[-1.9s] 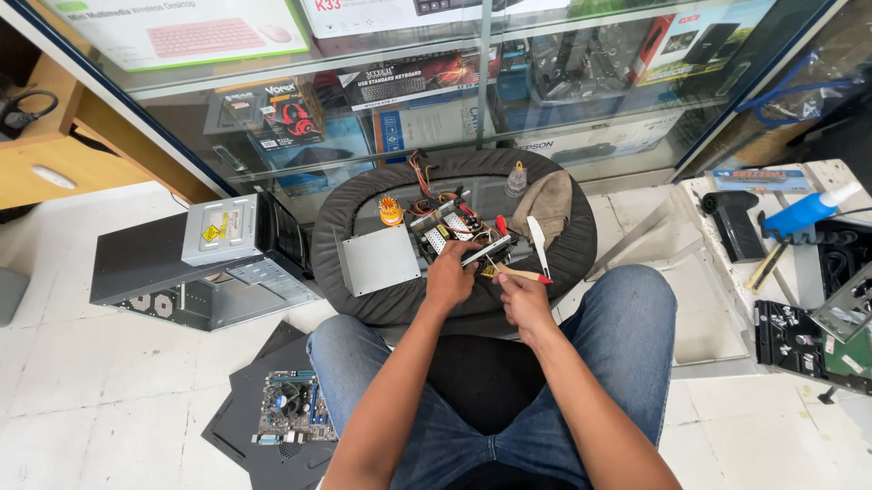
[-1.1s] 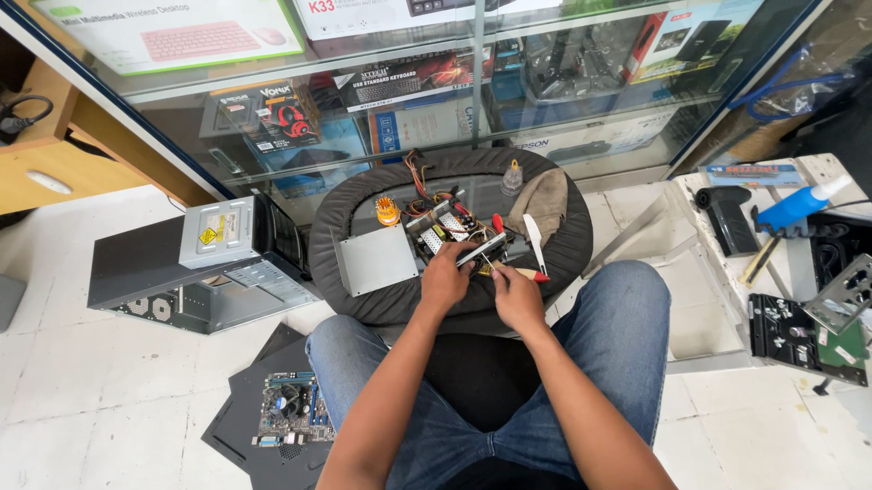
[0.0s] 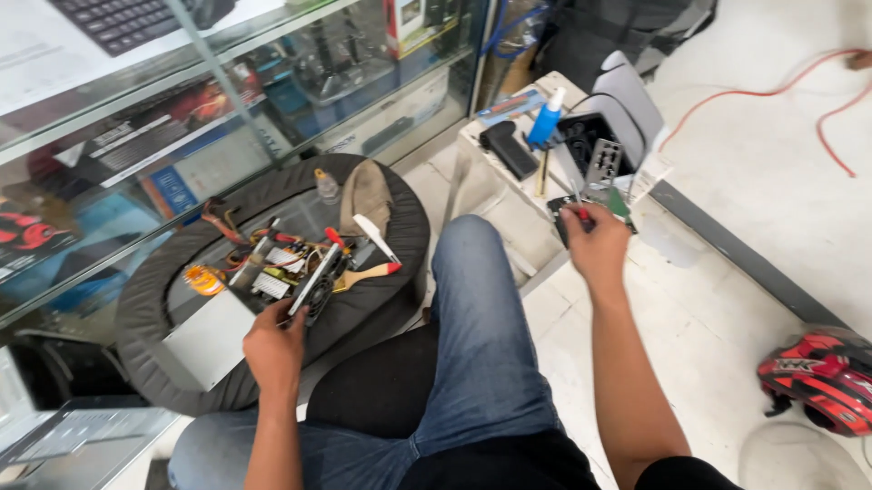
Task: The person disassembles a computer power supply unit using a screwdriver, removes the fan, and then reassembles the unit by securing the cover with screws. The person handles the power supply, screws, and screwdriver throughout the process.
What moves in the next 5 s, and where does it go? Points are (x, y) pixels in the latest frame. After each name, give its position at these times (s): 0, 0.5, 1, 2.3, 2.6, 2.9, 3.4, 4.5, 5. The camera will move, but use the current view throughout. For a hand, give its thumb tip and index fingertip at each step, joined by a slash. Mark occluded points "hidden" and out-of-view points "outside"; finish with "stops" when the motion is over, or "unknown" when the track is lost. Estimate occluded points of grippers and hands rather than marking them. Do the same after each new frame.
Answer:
red and black screwdriver: (580, 214) (607, 225) (609, 224) (462, 249) (329, 301) (324, 298) (322, 304) (335, 306) (340, 322)
right hand: (564, 212)/(568, 208) (602, 232)/(604, 227) (598, 228)/(604, 216) (437, 248)/(438, 238) (312, 308)/(312, 298) (306, 312)/(310, 303) (303, 315)/(307, 306) (329, 313)/(332, 300) (338, 330)/(334, 315)

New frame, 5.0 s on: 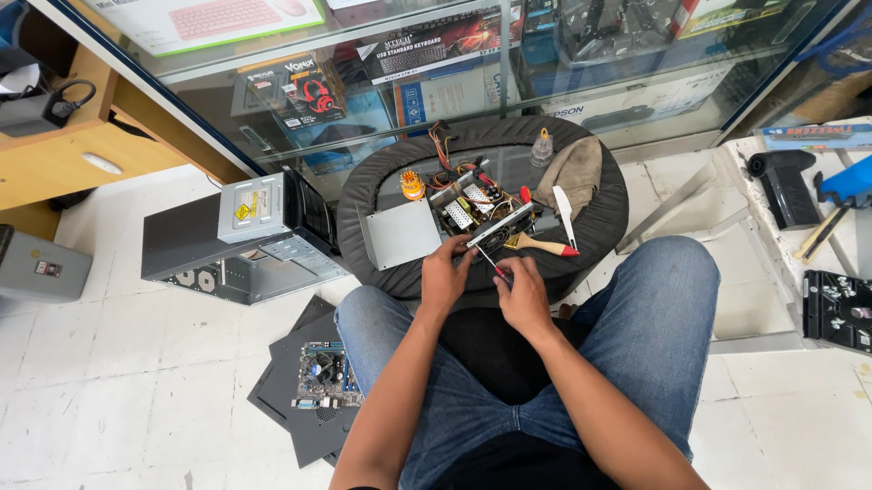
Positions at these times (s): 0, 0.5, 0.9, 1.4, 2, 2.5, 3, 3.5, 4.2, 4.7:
right hand: (495, 280)/(499, 265) (496, 278)/(499, 266) (496, 274)/(498, 264) (494, 267)/(498, 260) (486, 271)/(491, 261) (493, 262)/(485, 263) stops

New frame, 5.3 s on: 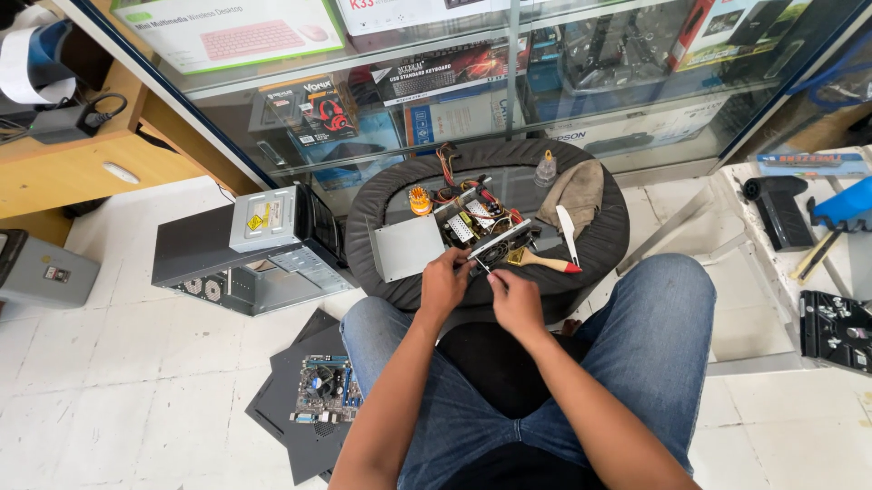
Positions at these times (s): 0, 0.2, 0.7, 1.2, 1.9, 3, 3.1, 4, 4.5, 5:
red and black screwdriver: (492, 276) (493, 279) (490, 277) (488, 278) (491, 285) outside outside outside (647, 280) (535, 238)
left hand: (473, 261)/(468, 254) (473, 262)/(469, 254) (474, 263)/(470, 250) (474, 263)/(470, 250) (473, 264)/(469, 251) (508, 244)/(499, 228) (511, 238)/(498, 228) (500, 217)/(494, 212) (498, 219)/(493, 221) (508, 221)/(505, 213)
right hand: (489, 276)/(489, 273) (495, 271)/(484, 280) (490, 275)/(486, 278) (485, 282)/(489, 277) (491, 272)/(478, 282) outside outside outside (622, 278)/(626, 270) (520, 245)/(518, 235)

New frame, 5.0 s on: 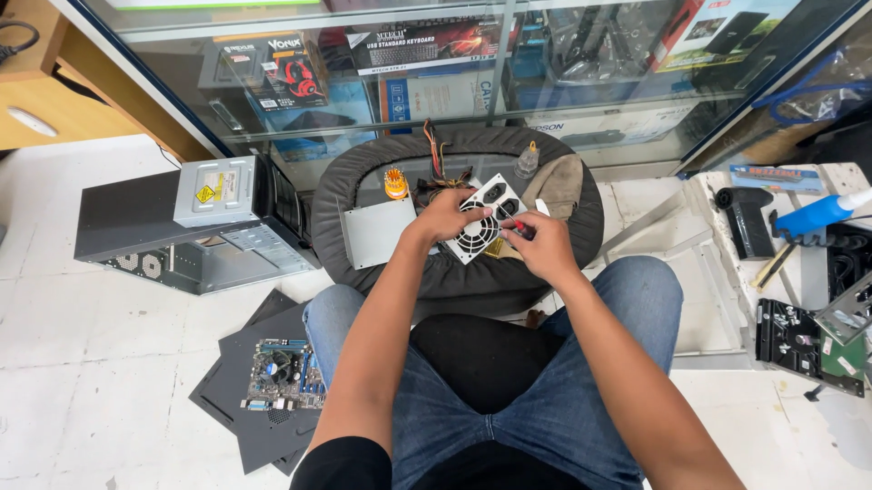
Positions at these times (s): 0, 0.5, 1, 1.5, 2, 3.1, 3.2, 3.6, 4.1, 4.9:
red and black screwdriver: (520, 229) (521, 232) (519, 233) (517, 233) (516, 235) (516, 235) (504, 250) (481, 260) stops
right hand: (505, 235)/(503, 225) (508, 234)/(505, 226) (504, 235)/(503, 227) (504, 233)/(504, 227) (498, 235)/(504, 226) (501, 233)/(502, 228) (485, 249)/(484, 243) (467, 261)/(464, 255) stops

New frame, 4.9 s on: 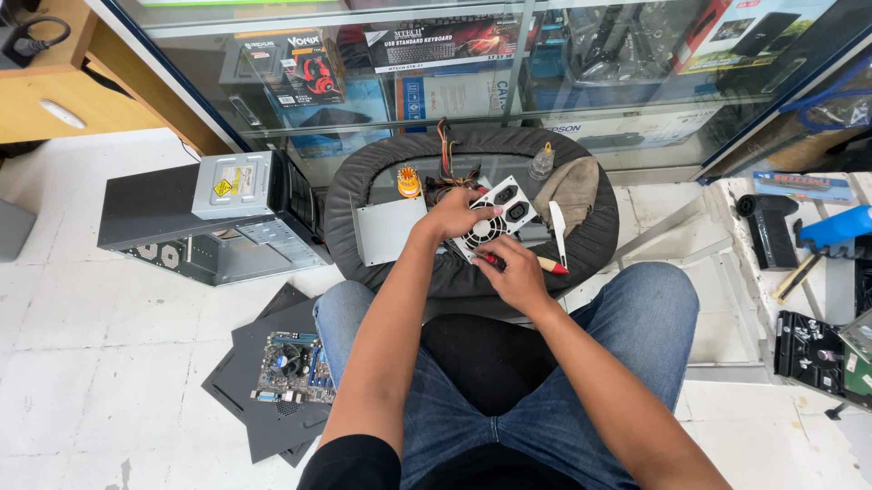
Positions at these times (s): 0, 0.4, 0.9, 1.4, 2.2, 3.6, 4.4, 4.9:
red and black screwdriver: (490, 260) (488, 258) (541, 257) (561, 237) (505, 252) (488, 252) (487, 257) (490, 242)
left hand: (494, 208)/(488, 206) (498, 207)/(493, 205) (497, 205)/(489, 199) (492, 204)/(474, 190) (471, 200)/(465, 205) (469, 199)/(463, 210) (467, 198)/(461, 209) (469, 188)/(464, 200)
right hand: (474, 260)/(475, 252) (475, 257)/(477, 253) (536, 261)/(538, 234) (560, 244)/(577, 233) (502, 257)/(509, 234) (491, 257)/(479, 242) (478, 262)/(492, 254) (494, 247)/(489, 234)

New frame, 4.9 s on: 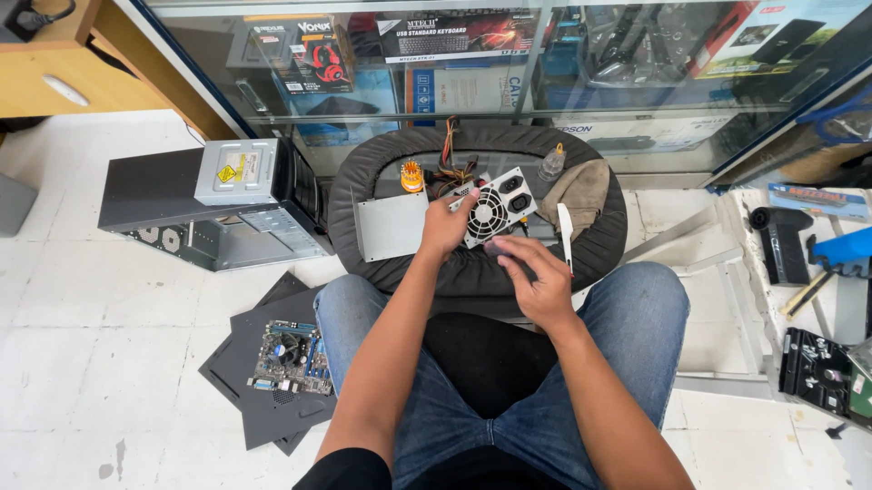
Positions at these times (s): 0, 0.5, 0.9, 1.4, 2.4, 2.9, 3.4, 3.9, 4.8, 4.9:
red and black screwdriver: (496, 248) (496, 241) (492, 244) (494, 244) (488, 239) (487, 241) (492, 242) (542, 235) (582, 241) (571, 245)
right hand: (499, 253)/(495, 240) (494, 240)/(494, 226) (487, 242)/(492, 232) (484, 243)/(496, 232) (491, 238)/(488, 226) (490, 239)/(484, 222) (482, 243)/(489, 232) (567, 222)/(573, 211) (570, 229)/(570, 227) (556, 234)/(556, 231)

